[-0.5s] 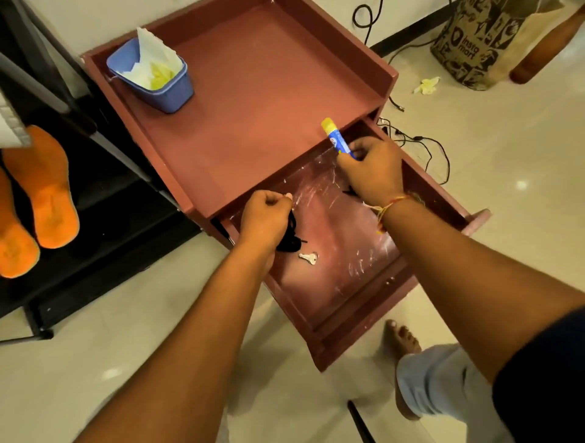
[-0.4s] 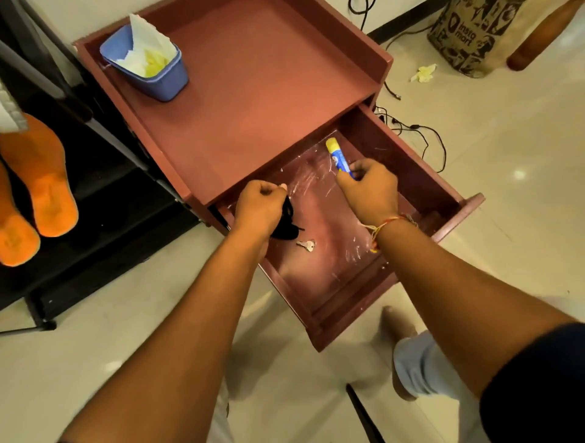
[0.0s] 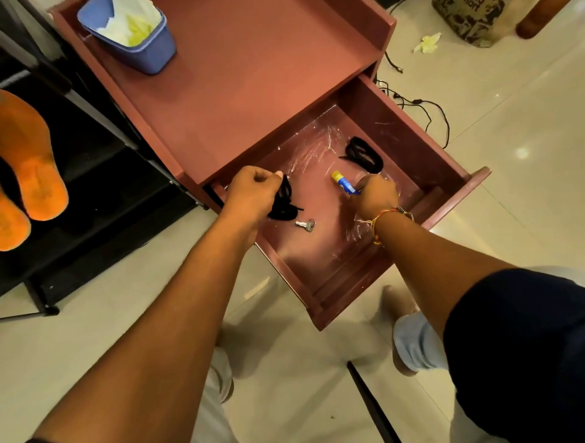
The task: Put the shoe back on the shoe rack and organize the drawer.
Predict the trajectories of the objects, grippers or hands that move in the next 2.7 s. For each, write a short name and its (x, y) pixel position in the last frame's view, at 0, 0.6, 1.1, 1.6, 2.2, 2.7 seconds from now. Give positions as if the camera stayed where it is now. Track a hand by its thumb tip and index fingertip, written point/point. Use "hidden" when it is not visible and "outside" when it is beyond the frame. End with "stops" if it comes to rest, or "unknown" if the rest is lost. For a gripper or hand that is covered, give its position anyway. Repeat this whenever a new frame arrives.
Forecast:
blue and yellow glue stick: (345, 184) (343, 188) (358, 202) (358, 202) hidden hidden
reddish-brown wooden drawer: (334, 201) (334, 201) (353, 204) (337, 181) (313, 151) (299, 131)
left hand: (278, 168)/(278, 177) (299, 193)/(290, 193) (351, 320)/(345, 293) (306, 268)/(273, 217) (247, 197)/(217, 163) (211, 188)/(212, 175)
right hand: (352, 192)/(358, 195) (351, 191)/(364, 188) (409, 233)/(413, 225) (363, 193)/(364, 205) (319, 169)/(312, 144) (300, 166)/(300, 126)

